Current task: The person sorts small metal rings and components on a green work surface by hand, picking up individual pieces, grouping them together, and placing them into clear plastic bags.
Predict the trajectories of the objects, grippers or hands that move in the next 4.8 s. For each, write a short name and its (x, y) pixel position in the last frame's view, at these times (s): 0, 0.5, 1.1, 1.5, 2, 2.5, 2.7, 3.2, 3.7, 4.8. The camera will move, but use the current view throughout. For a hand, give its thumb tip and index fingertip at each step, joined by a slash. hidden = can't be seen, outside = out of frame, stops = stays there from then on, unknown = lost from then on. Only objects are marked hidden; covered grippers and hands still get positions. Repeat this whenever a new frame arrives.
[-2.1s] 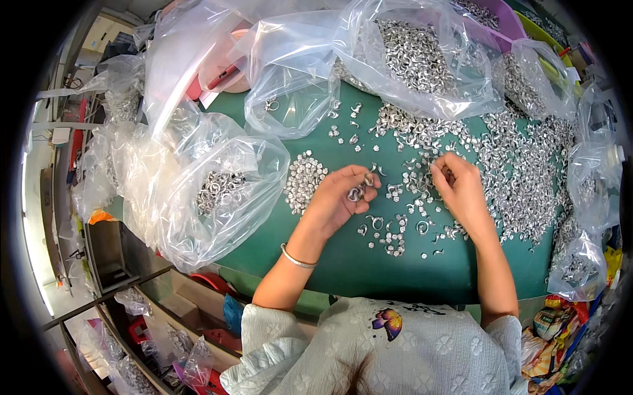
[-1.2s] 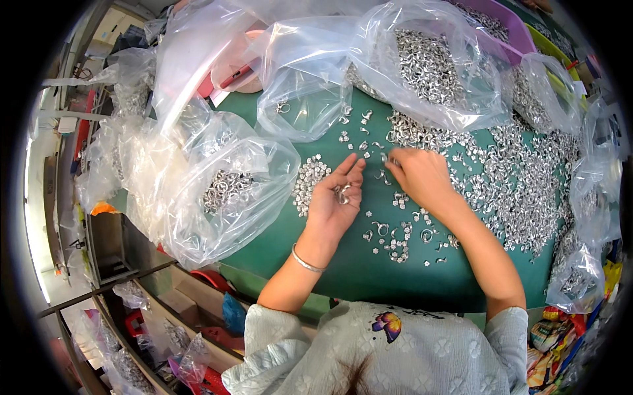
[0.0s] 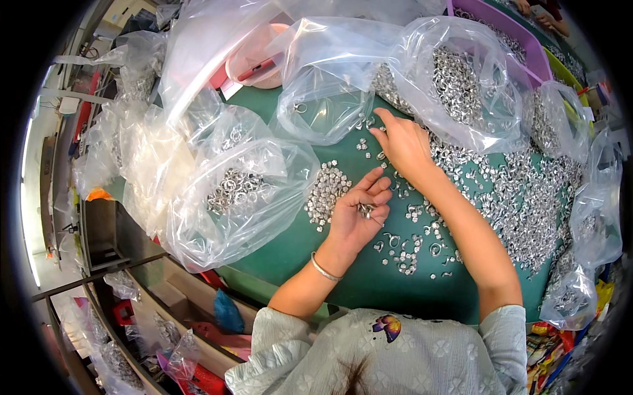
handful of small silver metal pieces: (365, 209) (369, 211) (384, 223) (394, 230) hidden hidden hidden hidden hidden hidden
left hand: (372, 200)/(379, 167) (377, 203)/(386, 169) (407, 216)/(426, 213) (407, 202)/(416, 199) (412, 158)/(409, 144) (410, 176)/(414, 160) (397, 205)/(410, 191) (393, 207)/(403, 197) (378, 225)/(388, 215) (395, 230)/(395, 224)
right hand: (375, 133)/(379, 121) (393, 148)/(401, 148) (404, 256)/(404, 250) (495, 231)/(501, 219) (426, 161)/(451, 134) (420, 196)/(435, 164) (434, 233)/(435, 215) (460, 205)/(465, 197) (451, 200)/(453, 193) (491, 206)/(495, 202)

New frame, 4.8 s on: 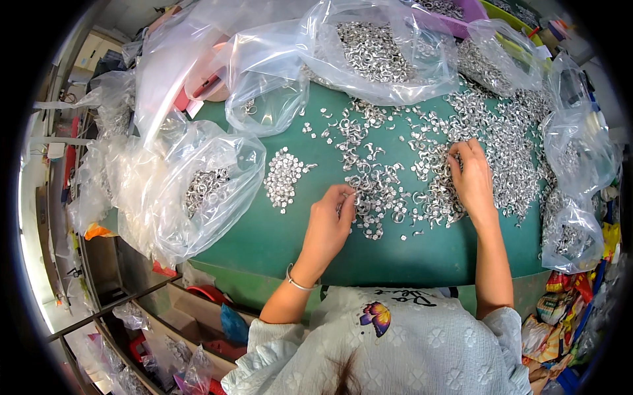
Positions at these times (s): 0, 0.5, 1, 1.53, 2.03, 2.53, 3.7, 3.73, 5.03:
handful of small silver metal pieces: hidden (345, 201) (350, 204) (339, 221) hidden hidden (376, 254) (374, 255) (359, 270)
left hand: (352, 198)/(352, 193) (361, 195)/(363, 190) (367, 198)/(372, 195) (338, 198)/(352, 205) (371, 178)/(372, 168) (360, 171)/(360, 176) (370, 225)/(388, 233) (370, 226)/(386, 235) (363, 237)/(370, 261)
right hand: (451, 158)/(454, 154) (436, 171)/(441, 162) (403, 192)/(402, 192) (397, 191)/(396, 184) (422, 161)/(417, 166) (383, 151)/(380, 138) (381, 237)/(375, 232) (378, 225)/(371, 217) (405, 217)/(403, 195)

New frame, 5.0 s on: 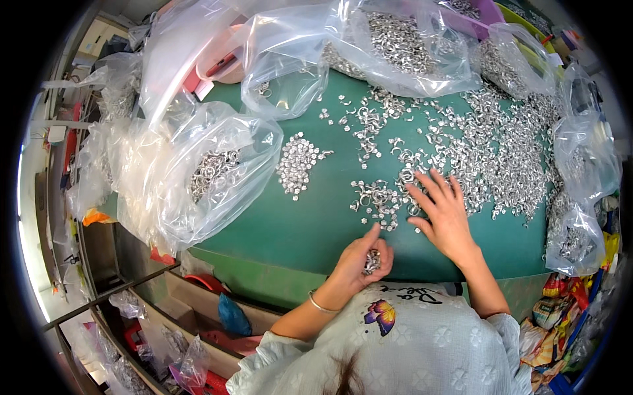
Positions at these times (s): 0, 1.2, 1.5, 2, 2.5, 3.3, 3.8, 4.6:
handful of small silver metal pieces: (372, 262) (187, 204) (203, 218) (394, 238) (405, 224) (396, 227) (233, 206) hidden
silver metal ring: hidden hidden hidden (487, 207) (466, 208) (423, 211) hidden hidden
left hand: (376, 229)/(383, 253) (199, 189)/(194, 189) (213, 191)/(207, 179) (406, 230)/(412, 212) (419, 217)/(423, 196) (417, 220)/(412, 217) (213, 178)/(219, 164) (443, 172)/(437, 163)
right hand: (418, 211)/(417, 189) (451, 211)/(455, 187) (445, 220)/(450, 199) (483, 214)/(490, 202) (448, 193)/(450, 181) (426, 211)/(421, 204) (474, 190)/(475, 180) (480, 179)/(479, 175)

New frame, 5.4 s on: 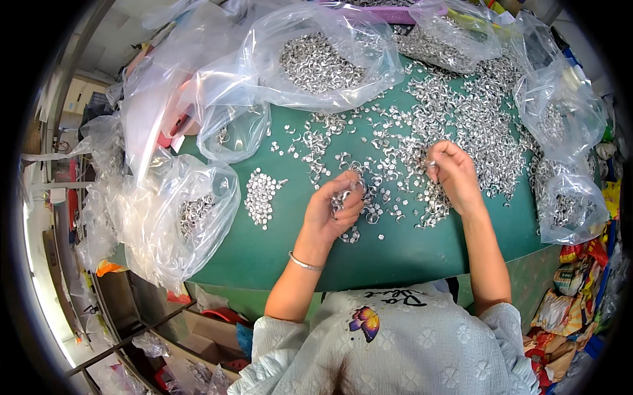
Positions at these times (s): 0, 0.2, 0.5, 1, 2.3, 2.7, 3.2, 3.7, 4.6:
handful of small silver metal pieces: (340, 201) (334, 205) (319, 204) (333, 199) (217, 233) (268, 214) (342, 188) (357, 206) (434, 214)
left hand: (344, 180)/(350, 180) (334, 182)/(339, 188) (317, 177)/(321, 181) (349, 191)/(349, 189) (225, 213)/(223, 204) (374, 151)/(370, 139) (356, 166)/(361, 163) (344, 182)/(360, 180) (401, 218)/(390, 182)
right hand: (428, 156)/(426, 156) (415, 156)/(410, 155) (383, 169)/(386, 163) (401, 165)/(398, 156) (422, 134)/(417, 140) (408, 137)/(407, 140) (403, 138)/(403, 130) (420, 154)/(405, 154) (449, 197)/(435, 184)

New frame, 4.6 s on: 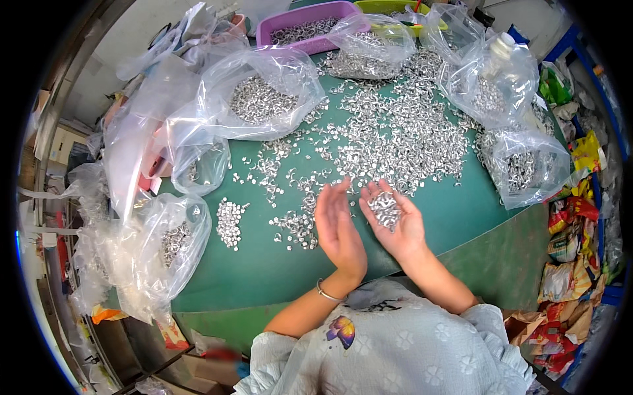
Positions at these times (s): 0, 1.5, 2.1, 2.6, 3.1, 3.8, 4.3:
handful of small silver metal pieces: (385, 209) (359, 217) (357, 224) (349, 213) (348, 228) (343, 225) (356, 253)
left hand: (343, 213)/(328, 184) (336, 193)/(363, 180) (334, 196)/(362, 185) (323, 194)/(349, 177) (330, 207)/(352, 197) (331, 202)/(350, 190) (348, 229)/(360, 225)
right hand: (395, 191)/(379, 182) (363, 209)/(355, 197) (362, 216)/(356, 206) (353, 192)/(343, 190) (360, 225)/(354, 220) (351, 217)/(351, 216) (369, 183)/(369, 179)

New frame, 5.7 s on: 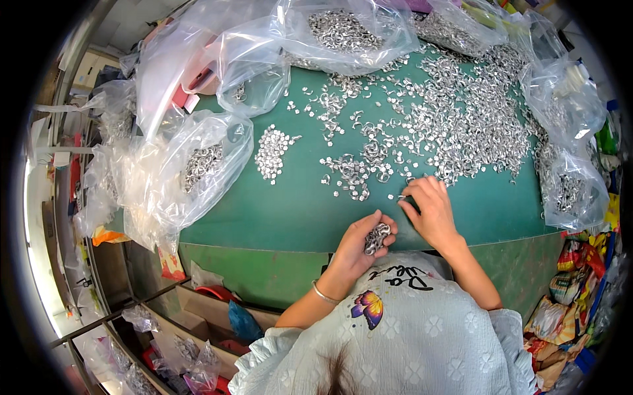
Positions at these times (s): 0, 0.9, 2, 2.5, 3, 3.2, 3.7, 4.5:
handful of small silver metal pieces: (376, 238) (381, 236) (392, 227) stops
left hand: (376, 211)/(390, 220) (383, 214)/(395, 224) (401, 204)/(410, 205) stops
right hand: (406, 199)/(407, 191) (382, 196)/(376, 179) (422, 166)/(429, 161) (448, 153)/(443, 148) (453, 147)/(449, 139) (423, 159)/(424, 143) (435, 153)/(441, 139) (457, 125)/(446, 131)

